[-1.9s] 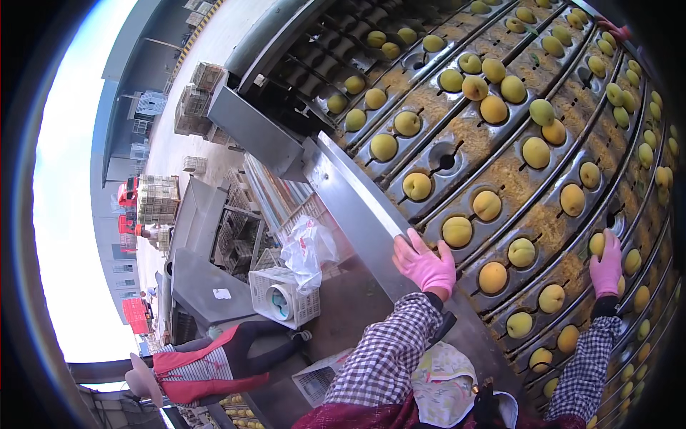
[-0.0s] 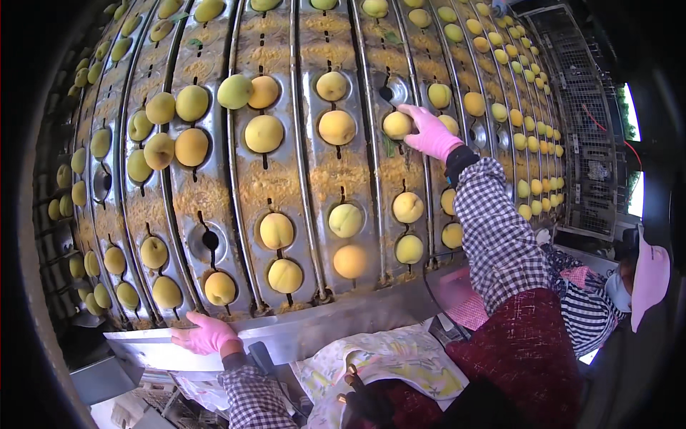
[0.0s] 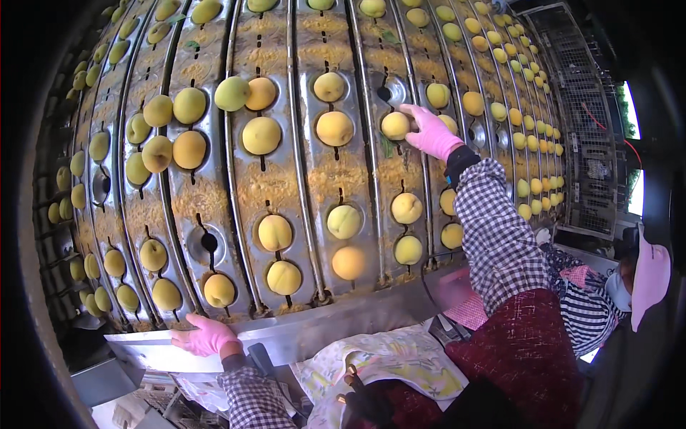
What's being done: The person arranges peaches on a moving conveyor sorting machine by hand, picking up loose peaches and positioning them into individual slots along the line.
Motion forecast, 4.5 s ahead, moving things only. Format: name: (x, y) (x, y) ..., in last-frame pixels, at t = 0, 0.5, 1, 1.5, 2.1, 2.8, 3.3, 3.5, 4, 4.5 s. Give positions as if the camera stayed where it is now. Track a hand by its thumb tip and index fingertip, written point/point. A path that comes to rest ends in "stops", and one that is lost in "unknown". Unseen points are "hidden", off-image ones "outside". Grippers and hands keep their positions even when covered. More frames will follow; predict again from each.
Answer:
green-yellow peach: (232, 93) (232, 93) (232, 93) (232, 93) (232, 93) (232, 93) (232, 93) (232, 93) (208, 226) (204, 247)
left hand: (185, 315)/(169, 332) (182, 316)/(165, 333) (196, 302)/(174, 323) (178, 300)/(157, 321) (156, 316)/(139, 331) (153, 320)/(139, 330) (156, 323)/(141, 331) (156, 325)/(141, 333) (143, 322)/(131, 330) (127, 322)/(117, 328)
right hand: (406, 135)/(400, 107) (392, 136)/(382, 109) (365, 111)/(332, 94) (349, 105)/(337, 81) (355, 121)/(352, 90) (345, 109)/(347, 81) (334, 82)/(340, 64) (251, 102)/(255, 62) (222, 236)/(193, 204) (170, 167)/(156, 133)

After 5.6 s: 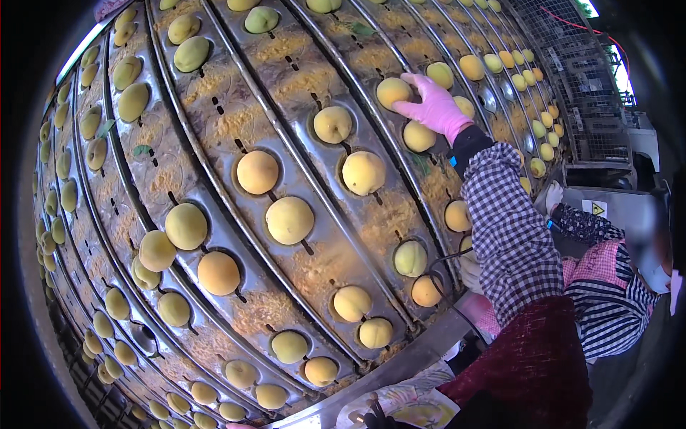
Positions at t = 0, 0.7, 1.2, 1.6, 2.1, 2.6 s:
golden yellow peach: (393, 93) (373, 112) stops
yellow peach: (156, 250) (156, 250) (136, 325) (141, 341) stops
orange peach: (219, 272) (219, 272) (219, 272) (219, 272) (226, 257) (225, 259)
left hand: (220, 417)/(214, 426) (225, 425)/outside (208, 428)/outside outside (214, 425)/outside outside
right hand: (394, 109)/(402, 74) (218, 213)/(193, 166) (154, 331)/(120, 313) (212, 341)/(186, 321) (237, 273)/(210, 250) (236, 272)/(218, 235)

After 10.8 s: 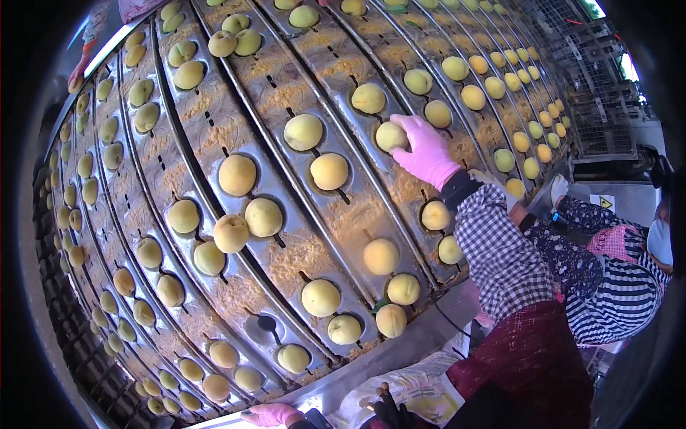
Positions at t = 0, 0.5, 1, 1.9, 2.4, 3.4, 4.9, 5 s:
yellow peach: (329, 171) (329, 171) (329, 171) (326, 175) (315, 176) stops
yellow-orange peach: (230, 233) (230, 233) (230, 233) (230, 233) (234, 236) (212, 327) (263, 329) (263, 329)
right hand: (392, 148)/(394, 119) (386, 151)/(394, 121) (364, 98)/(385, 90) (335, 189)/(327, 153) (302, 154)/(300, 117) (273, 228)/(258, 197) (218, 250)/(201, 221) (219, 237)/(204, 205)

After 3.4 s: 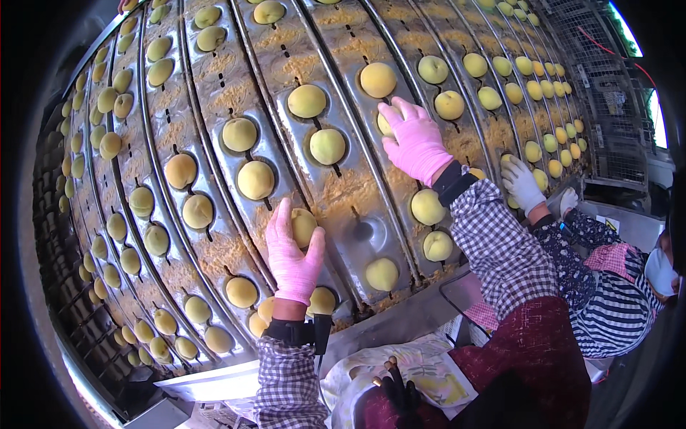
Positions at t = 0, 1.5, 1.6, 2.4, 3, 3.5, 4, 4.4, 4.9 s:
yellow-orange peach: (300, 227) (366, 232) stops
pale yellow peach: (390, 121) (399, 117) (399, 117) (399, 117) (399, 117) (399, 117) (399, 117) (396, 114) (361, 127)
left hand: (318, 234)/(285, 200) (315, 321)/(305, 296) (309, 332)/(302, 307) (224, 382)/(215, 376) (216, 369)/(207, 376) (210, 366)/(204, 379) (195, 366)/(194, 381) (183, 367)/(181, 380) (184, 365)/(182, 378)
right hand: (389, 138)/(384, 107) (334, 143)/(326, 109) (341, 129)/(337, 95) (383, 86)/(394, 57) (310, 108)/(310, 84) (370, 77)/(397, 60) (394, 83)/(414, 61) (391, 118)/(410, 95) (302, 162)/(296, 127)

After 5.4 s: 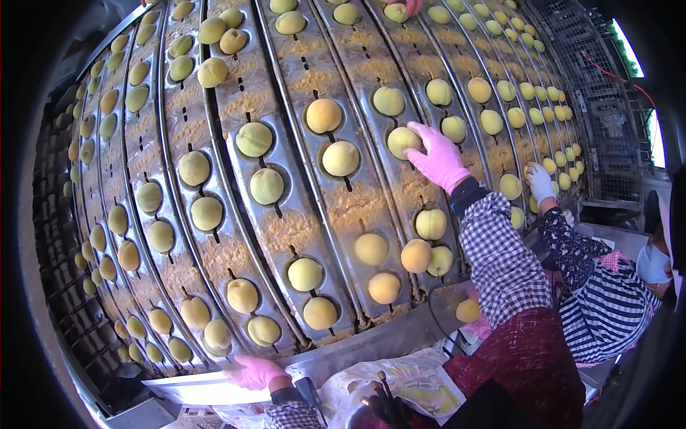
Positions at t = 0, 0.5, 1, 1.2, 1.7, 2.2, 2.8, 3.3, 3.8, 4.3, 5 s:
green peach: (266, 186) (266, 186) (266, 186) (266, 186) (266, 186) (266, 186) (266, 186) (266, 186) (266, 186) (281, 179) (289, 179)
left hand: (234, 355)/(222, 372) (237, 356)/(223, 372) (230, 360)/(218, 376) (221, 362)/(208, 377) (204, 363)/(195, 377) (203, 360)/(194, 374) (205, 359)/(194, 373) (204, 360)/(192, 373) (184, 361)/(175, 373) stops
right hand: (408, 153)/(411, 124) (384, 109)/(398, 89) (366, 112)/(363, 79) (339, 126)/(322, 94) (334, 131)/(345, 102) (347, 172)/(357, 138) (344, 166)/(344, 135) (354, 165)/(350, 132) (357, 163)/(354, 129) (285, 184)/(293, 155) (257, 141)/(278, 114)

